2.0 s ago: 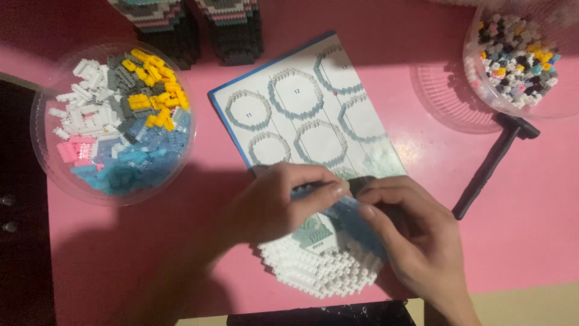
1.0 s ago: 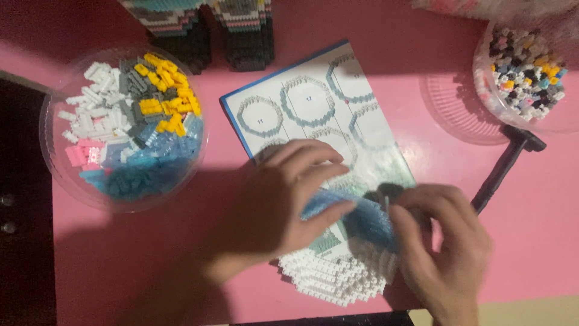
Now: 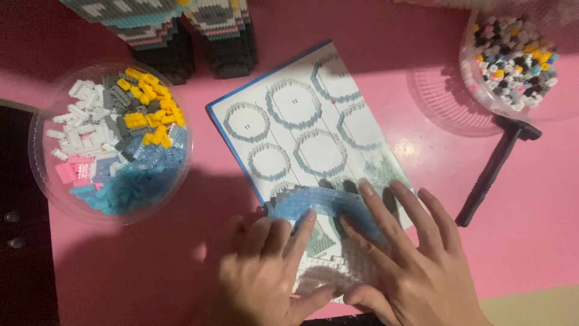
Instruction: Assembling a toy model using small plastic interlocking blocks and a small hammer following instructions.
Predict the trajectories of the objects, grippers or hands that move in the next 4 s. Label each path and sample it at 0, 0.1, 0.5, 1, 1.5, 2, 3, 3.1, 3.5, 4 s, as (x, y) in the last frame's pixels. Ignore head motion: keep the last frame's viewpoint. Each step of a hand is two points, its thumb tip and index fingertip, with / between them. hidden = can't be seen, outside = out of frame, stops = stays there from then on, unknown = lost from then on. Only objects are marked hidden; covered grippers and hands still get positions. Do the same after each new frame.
small black hammer: (498, 161) (498, 161) (498, 161) (498, 161) (498, 161) (498, 161) (465, 198) (434, 216) (452, 258) (458, 266)
left hand: (338, 287)/(309, 212) (339, 287)/(307, 212) (330, 282)/(305, 217) (336, 277)/(294, 226) (335, 265)/(301, 229) (371, 296)/(335, 222) (362, 300)/(353, 229) (361, 295)/(348, 229) (360, 293)/(347, 232) (364, 289)/(348, 228)
right hand: (335, 298)/(344, 220) (336, 296)/(344, 226) (332, 304)/(320, 225) (335, 306)/(316, 213) (342, 310)/(346, 241) (565, 244)/(528, 217) (511, 249)/(498, 257) (487, 264)/(468, 270) (489, 292)/(493, 280) (489, 297)/(500, 284)

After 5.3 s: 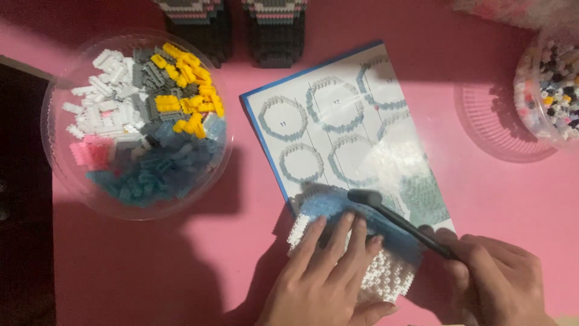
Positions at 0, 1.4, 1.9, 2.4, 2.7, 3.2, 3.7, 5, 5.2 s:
small black hammer: (398, 221) (363, 234) (354, 255) (356, 279) (349, 241) (423, 262) (368, 289) (454, 256) (410, 298)
left hand: (396, 305)/(375, 238) (388, 304)/(357, 249) (381, 304)/(360, 238) (388, 302)/(370, 235) (389, 310)/(356, 259) (349, 302)/(353, 292) outside/(282, 211) (376, 318)/(276, 209) (385, 320)/(277, 207)
right hand: (441, 259)/(444, 246) (412, 261)/(421, 252) (407, 290)/(423, 268) (409, 307)/(425, 279) (403, 260)/(409, 254) (480, 288)/(479, 283) (421, 321)/(429, 296) (509, 288)/(483, 298) (439, 311)/(447, 300)

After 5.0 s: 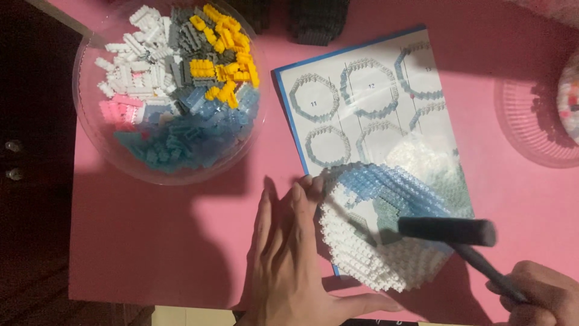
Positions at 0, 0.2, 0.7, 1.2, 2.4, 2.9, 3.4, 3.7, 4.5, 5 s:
white and blue block ring: (386, 227) (388, 225) (387, 224) (389, 222) (457, 294) (445, 314) (411, 304) (409, 303) (393, 297) (394, 298)
small black hammer: (470, 256) (427, 291) (409, 309) (549, 254) (478, 194) stops
left hand: (398, 305)/(305, 186) (405, 309)/(306, 184) (387, 287)/(311, 191) (394, 299)/(316, 189) outside/(457, 263) (429, 310)/(433, 285) (389, 311)/(401, 287) (388, 308)/(401, 283) (384, 296)/(399, 267) (383, 295)/(400, 272)
right hand: (523, 294)/(494, 301) (453, 308)/(462, 298) (432, 298)/(451, 289) (475, 279)/(470, 273) (489, 296)/(469, 253) outside/(460, 312) outside outside outside outside/(441, 321)

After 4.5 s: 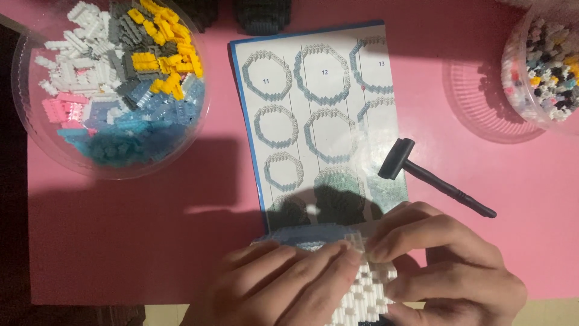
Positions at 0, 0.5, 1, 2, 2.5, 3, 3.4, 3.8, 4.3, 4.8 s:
white and blue block ring: (342, 276) (343, 278) (347, 284) (351, 286) (362, 292) (368, 292) (375, 300) (384, 293) (371, 266) (371, 291)
left hand: (335, 276)/(346, 246) (335, 275)/(347, 252) (335, 286)/(349, 267) (341, 284)/(357, 269) (347, 289)/(361, 273) (371, 318)/(372, 302) (370, 314)/(360, 294) (420, 293)/(377, 253) (339, 253)/(355, 211) (364, 289)/(360, 272)
right hand: (380, 307)/(393, 302) (377, 302)/(386, 296) (439, 306)/(380, 299) (445, 299)/(377, 298) (409, 317)/(388, 293) (394, 310)/(392, 322) (382, 306)/(374, 310) (399, 316)/(381, 273) (362, 249)/(367, 211) (496, 315)/(386, 277)

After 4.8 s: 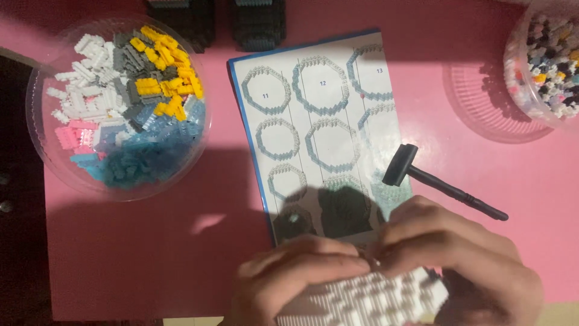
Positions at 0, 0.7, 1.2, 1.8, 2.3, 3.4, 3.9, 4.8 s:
white and blue block ring: (364, 297) (370, 295) (361, 297) (382, 297) (378, 269) (353, 243) (363, 248) (364, 237)
small black hammer: (438, 184) (438, 184) (438, 184) (438, 184) (438, 184) (456, 188) (383, 277) (415, 262)
left hand: (360, 295)/(356, 278) (350, 306)/(363, 285) (338, 292)/(356, 278) (367, 302)/(379, 284) (368, 290)/(368, 249) (328, 201)/(333, 183) (344, 209)/(351, 174) (339, 201)/(345, 168)
right hand: (466, 321)/(380, 283) (359, 290)/(370, 288) (373, 282)/(375, 288) (438, 311)/(401, 290) (397, 270)/(423, 232) (507, 242)/(520, 218) (438, 301)/(444, 291) (459, 310)/outside

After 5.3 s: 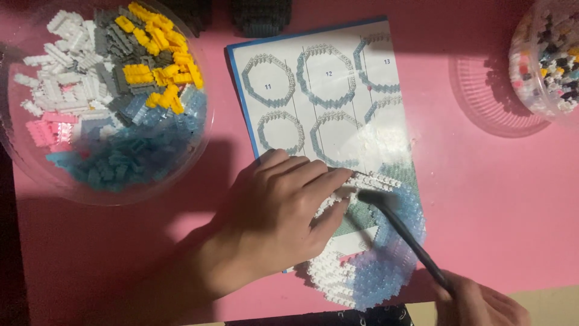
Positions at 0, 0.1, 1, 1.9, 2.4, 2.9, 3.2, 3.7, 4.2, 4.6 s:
small black hammer: (404, 232) (404, 233) (405, 241) (411, 232) (435, 245) (518, 245) (470, 176) (405, 225) (402, 223) (454, 251)
left hand: (339, 198)/(345, 174) (339, 200)/(346, 173) (335, 202)/(343, 174) (337, 199)/(343, 172) (334, 199)/(342, 172) (336, 200)/(342, 174) (339, 202)/(340, 178) (333, 200)/(333, 187) (333, 199)/(332, 190) (335, 200)/(338, 174)
right hand: (434, 279)/(446, 285) (430, 285)/(447, 295) (431, 285)/(448, 296) (439, 280)/(449, 291) (460, 295)/(463, 302) (506, 308)/(489, 300) (507, 238)/(494, 252) (442, 278)/(438, 283) (442, 267)/(448, 284) (494, 271)/(470, 279)

